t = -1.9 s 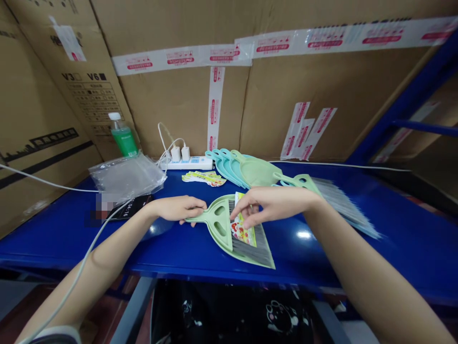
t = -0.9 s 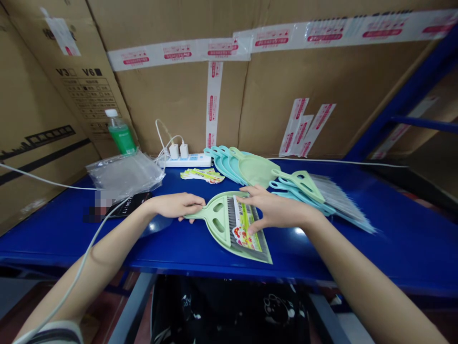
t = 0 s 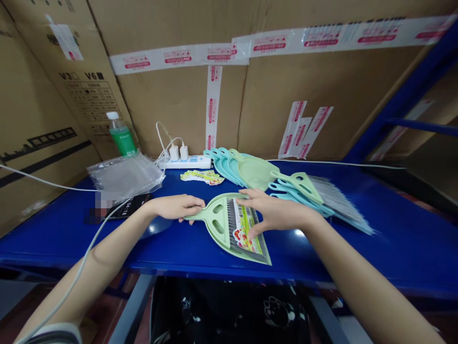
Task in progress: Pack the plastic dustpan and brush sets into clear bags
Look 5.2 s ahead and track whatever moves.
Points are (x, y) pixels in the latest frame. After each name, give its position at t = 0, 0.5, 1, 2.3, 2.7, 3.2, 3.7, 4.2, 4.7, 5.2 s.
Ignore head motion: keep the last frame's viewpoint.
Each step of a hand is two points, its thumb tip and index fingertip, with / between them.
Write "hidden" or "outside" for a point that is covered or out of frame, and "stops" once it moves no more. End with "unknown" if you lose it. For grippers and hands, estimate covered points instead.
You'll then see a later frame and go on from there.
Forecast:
right hand: (241, 242)/(231, 203) (244, 230)/(232, 200) (242, 231)/(233, 200) (255, 200)/(250, 204) (253, 199)/(252, 204) (254, 198)/(253, 204) (257, 197)/(254, 203) (256, 198)/(252, 204) (258, 196)/(253, 201) (244, 194)/(241, 196)

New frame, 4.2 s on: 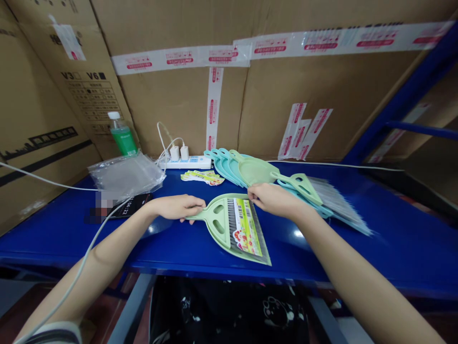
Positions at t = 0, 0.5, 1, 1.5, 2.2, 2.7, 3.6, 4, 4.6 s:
green dustpan and brush set: (232, 226) (232, 225) (233, 226) (232, 225) (232, 225) (233, 225) (235, 222) (236, 222) (244, 217)
colorful paper label card: (246, 227) (246, 227) (246, 227) (246, 227) (245, 227) (246, 226) (248, 224) (249, 223) (257, 219)
clear plastic bag: hidden hidden hidden hidden hidden hidden (124, 176) (124, 178) (151, 189)
left hand: (207, 212)/(197, 219) (206, 212)/(197, 219) (206, 212)/(197, 219) (206, 212)/(197, 219) (204, 212)/(197, 219) (202, 205)/(195, 214) (159, 184)/(163, 169) (158, 183)/(163, 176) (187, 209)/(196, 206)
right hand: (256, 198)/(252, 204) (258, 196)/(253, 202) (244, 195)/(241, 197) (237, 213)/(229, 188) (241, 192)/(236, 199) (244, 193)/(242, 201) (244, 190)/(239, 198) (248, 192)/(245, 200) (256, 191)/(251, 195)

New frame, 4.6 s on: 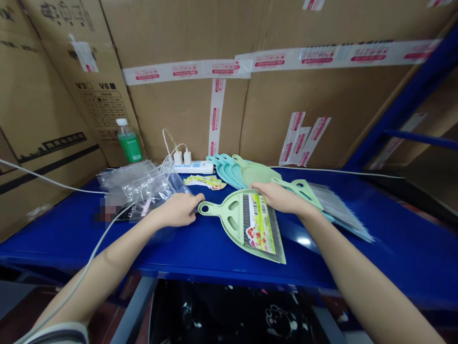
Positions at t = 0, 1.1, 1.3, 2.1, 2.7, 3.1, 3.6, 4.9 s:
green dustpan and brush set: (245, 222) (246, 217) (247, 217) (242, 221) (238, 221) (232, 222) (232, 218) (222, 221)
colorful paper label card: (259, 224) (261, 220) (260, 219) (252, 223) (249, 223) (242, 224) (241, 221) (233, 223)
clear plastic bag: (156, 192) (188, 211) (186, 211) (189, 210) (189, 209) (192, 212) (196, 217) (210, 221)
left hand: (190, 213)/(199, 210) (204, 231)/(219, 227) (206, 221)/(212, 223) (202, 218)/(211, 217) (202, 217)/(212, 216) (210, 218)/(216, 214) (180, 194)/(187, 192) (184, 201)/(189, 207)
right hand: (258, 196)/(252, 200) (259, 190)/(256, 198) (259, 195)/(258, 200) (255, 195)/(251, 202) (252, 194)/(248, 202) (249, 195)/(244, 203) (249, 194)/(245, 201) (238, 192)/(239, 203)

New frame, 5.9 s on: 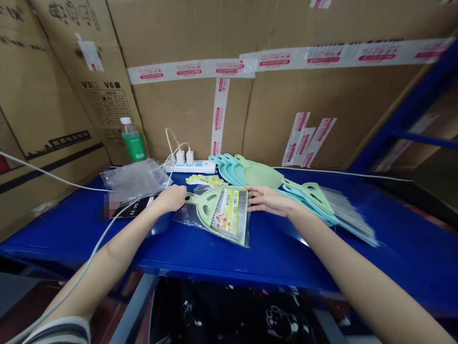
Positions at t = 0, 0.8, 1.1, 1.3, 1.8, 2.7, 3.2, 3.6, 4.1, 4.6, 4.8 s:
colorful paper label card: (227, 212) (218, 213) (217, 216) (217, 215) (217, 215) (214, 218) (214, 217) (215, 218) (218, 221) (219, 222) (223, 216)
clear plastic bag: (215, 214) (218, 219) (218, 225) (219, 223) (219, 223) (217, 226) (216, 225) (216, 223) (218, 222) (219, 222) (223, 215)
left hand: (178, 197)/(182, 201) (172, 192)/(179, 193) (182, 186)/(181, 187) (193, 192)/(192, 194) (197, 194)/(194, 197) (201, 196)/(202, 196) (201, 197)/(205, 194) (194, 191)/(193, 193) (203, 195)/(209, 194) (204, 197)/(209, 196) (206, 200)/(210, 199)
right hand: (245, 204)/(236, 191) (252, 210)/(236, 191) (251, 213)/(237, 196) (247, 198)/(240, 197) (240, 195)/(236, 196) (244, 210)/(250, 214) (237, 207)/(230, 200) (240, 218)/(229, 196) (242, 230)/(233, 191) (244, 210)/(232, 185) (250, 209)/(235, 184)

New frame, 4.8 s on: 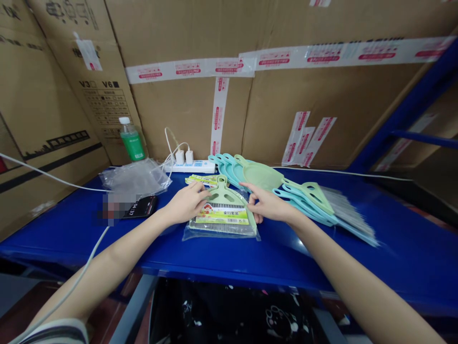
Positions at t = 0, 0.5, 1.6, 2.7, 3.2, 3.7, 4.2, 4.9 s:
left hand: (205, 200)/(210, 199) (216, 233)/(223, 223) (218, 226)/(223, 230) (203, 235)/(215, 236) (205, 229)/(209, 235) (198, 227)/(202, 230) (191, 231)/(192, 232) (207, 215)/(199, 221)
right hand: (249, 209)/(235, 184) (243, 209)/(229, 191) (237, 229)/(226, 202) (243, 236)/(227, 202) (246, 236)/(226, 203) (248, 231)/(248, 233) (251, 247)/(250, 237) (248, 222)/(252, 221)

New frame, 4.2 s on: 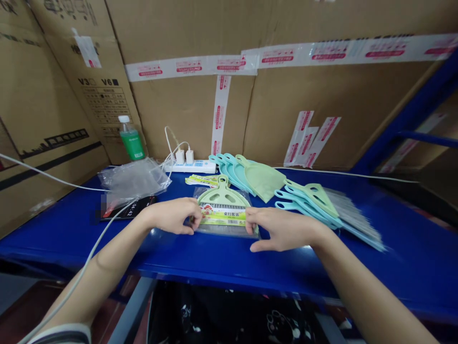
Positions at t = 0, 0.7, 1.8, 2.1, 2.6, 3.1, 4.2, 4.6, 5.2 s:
left hand: (190, 232)/(192, 233) (207, 216)/(199, 223) (214, 223)/(206, 222) (212, 219)/(203, 224) (204, 215)/(204, 218) (200, 210)/(212, 214) (203, 213)/(213, 219) (186, 208)/(198, 218) (200, 212)/(191, 218)
right hand: (252, 250)/(252, 239) (249, 224)/(254, 223) (242, 224)/(248, 227) (242, 222)/(247, 225) (247, 217)/(248, 218) (254, 217)/(245, 216) (252, 215)/(234, 222) (264, 213)/(245, 224) (247, 215)/(255, 219)

